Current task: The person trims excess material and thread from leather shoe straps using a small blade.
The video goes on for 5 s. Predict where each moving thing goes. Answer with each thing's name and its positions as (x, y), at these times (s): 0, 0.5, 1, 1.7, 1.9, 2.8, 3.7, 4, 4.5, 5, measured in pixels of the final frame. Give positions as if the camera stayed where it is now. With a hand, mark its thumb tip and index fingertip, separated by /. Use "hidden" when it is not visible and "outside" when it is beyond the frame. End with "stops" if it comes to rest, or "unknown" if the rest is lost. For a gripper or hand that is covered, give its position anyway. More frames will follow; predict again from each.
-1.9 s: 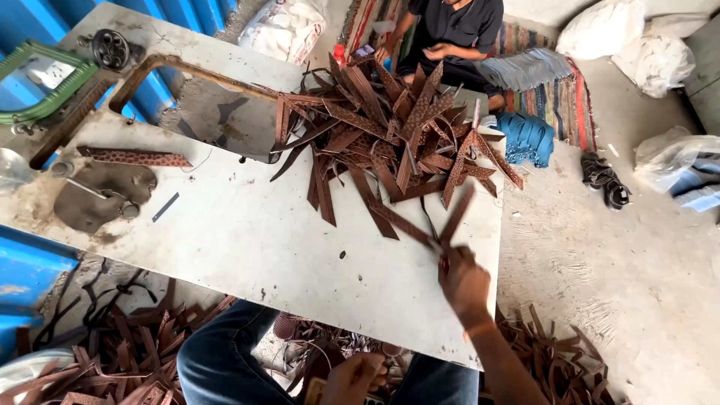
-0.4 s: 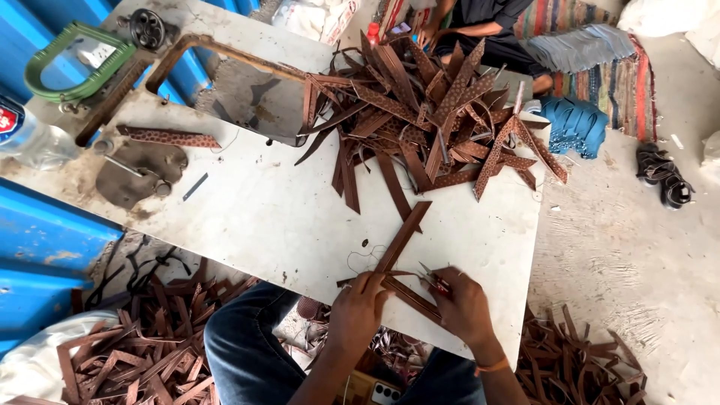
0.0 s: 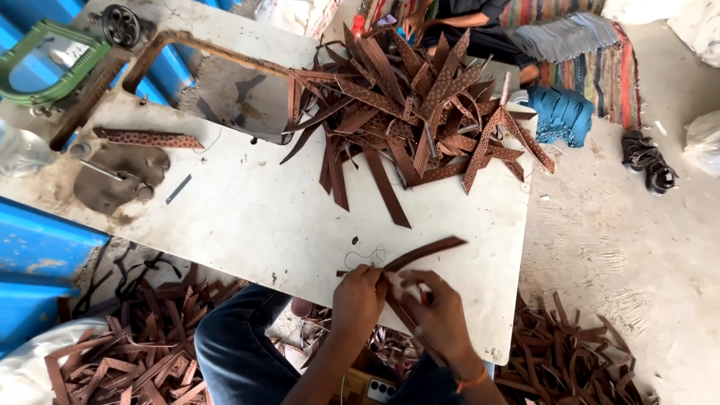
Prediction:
red-handled thread snips: (421, 292) (425, 296) (406, 291) (407, 288) (403, 288) (401, 294) (401, 289) (402, 285) (399, 289) (395, 286)

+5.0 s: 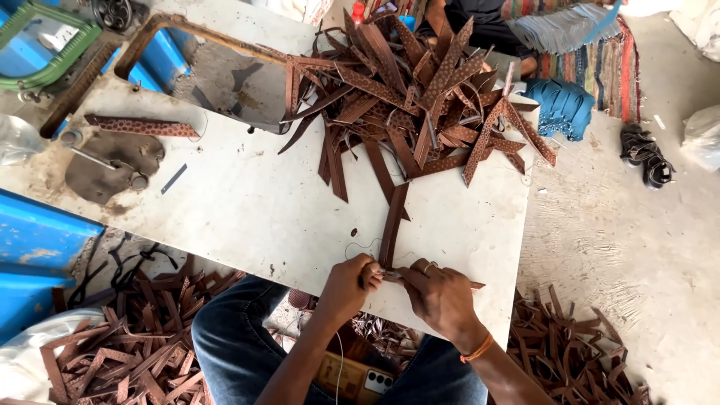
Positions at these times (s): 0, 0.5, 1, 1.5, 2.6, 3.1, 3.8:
red-handled thread snips: (396, 276) (402, 277) (395, 274) (423, 284) (399, 277) stops
left hand: (373, 265)/(378, 269) (371, 276)/(372, 271) (369, 274)/(371, 269) (360, 268)/(366, 269) (375, 281)/(375, 269) (372, 289)/(374, 270) (371, 270)/(372, 269)
right hand: (405, 278)/(400, 271) (404, 277)/(402, 270) (398, 274)/(394, 269) (406, 290)/(418, 286) (401, 281)/(400, 273) stops

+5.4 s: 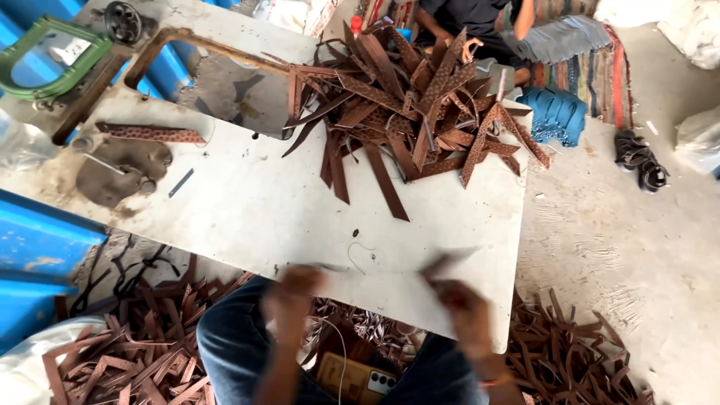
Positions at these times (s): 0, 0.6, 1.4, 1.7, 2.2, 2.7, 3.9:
red-handled thread snips: (443, 292) hidden hidden hidden (453, 288) (408, 307) (407, 278)
brown V-shaped leather strap: (411, 174) (411, 174) (428, 181) (417, 221) (398, 292) (384, 319) (377, 261)
left hand: (319, 283)/(325, 282) (358, 348)/(358, 345) unknown
right hand: (436, 295)/(432, 292) (351, 287)/(351, 270) (427, 195)/(428, 168) (416, 235)/(416, 222) (459, 294)/(434, 278) (399, 315)/(391, 300) (405, 283)/(407, 275)

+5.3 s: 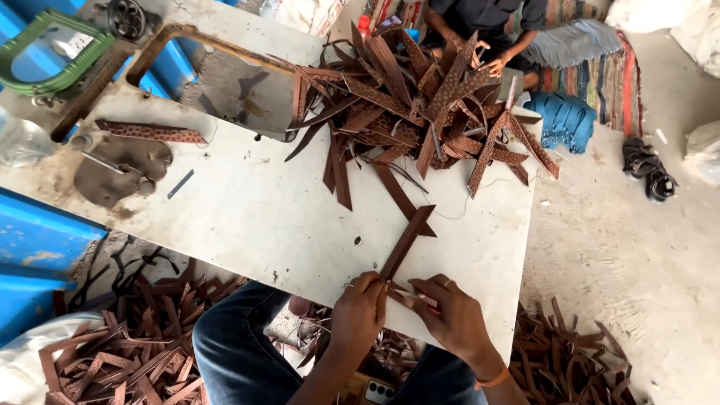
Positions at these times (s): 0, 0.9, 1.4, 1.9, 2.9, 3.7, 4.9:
red-handled thread snips: (419, 298) (411, 295) (404, 292) (402, 287) stops
right hand: (408, 298)/(413, 283) (402, 296)/(406, 285) (400, 293)/(403, 284) (407, 292)/(407, 281) (402, 290)/(400, 281) (405, 295)/(404, 285) (403, 288)/(399, 279)

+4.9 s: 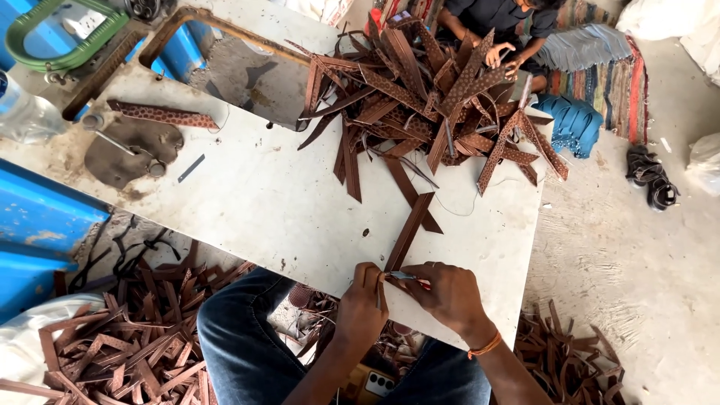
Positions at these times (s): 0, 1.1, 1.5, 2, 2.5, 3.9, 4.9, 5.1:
red-handled thread snips: (407, 278) (443, 274) (423, 285) (401, 296) (489, 276) (448, 294) (413, 282) (415, 278)
brown V-shaped leather strap: (394, 264) (425, 244) (200, 368) hidden hidden hidden hidden hidden
brown V-shaped leather strap: (405, 187) (405, 187) (405, 187) (361, 251) (406, 271) (415, 268) (416, 260) (415, 260)
left hand: (381, 286)/(377, 276) (383, 338)/(384, 350) (357, 315)/(358, 315) (356, 277)/(356, 271) (365, 276)/(399, 245) (401, 285)/(400, 273) (399, 281)/(396, 273) (394, 268)/(393, 269)
right hand: (407, 281)/(403, 272) (426, 272)/(424, 258) (312, 268)/(309, 248) (389, 304)/(383, 297) (480, 274)/(458, 265) (433, 286)/(439, 272) (412, 284)/(415, 279) (418, 285)/(416, 276)

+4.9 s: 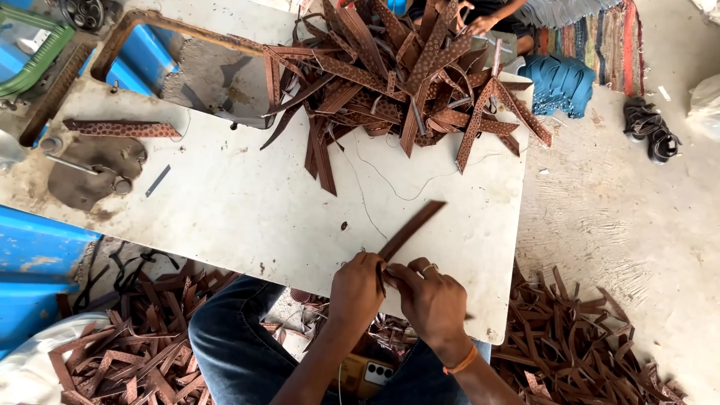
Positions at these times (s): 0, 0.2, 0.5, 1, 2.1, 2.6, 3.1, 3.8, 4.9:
left hand: (382, 273)/(378, 266) (375, 261)/(374, 262) (374, 264)/(374, 265) (371, 261)/(369, 264) (375, 266)/(371, 266) (371, 277)/(367, 262) (367, 260)/(368, 263) (365, 255)/(366, 262) (360, 268)/(362, 269)

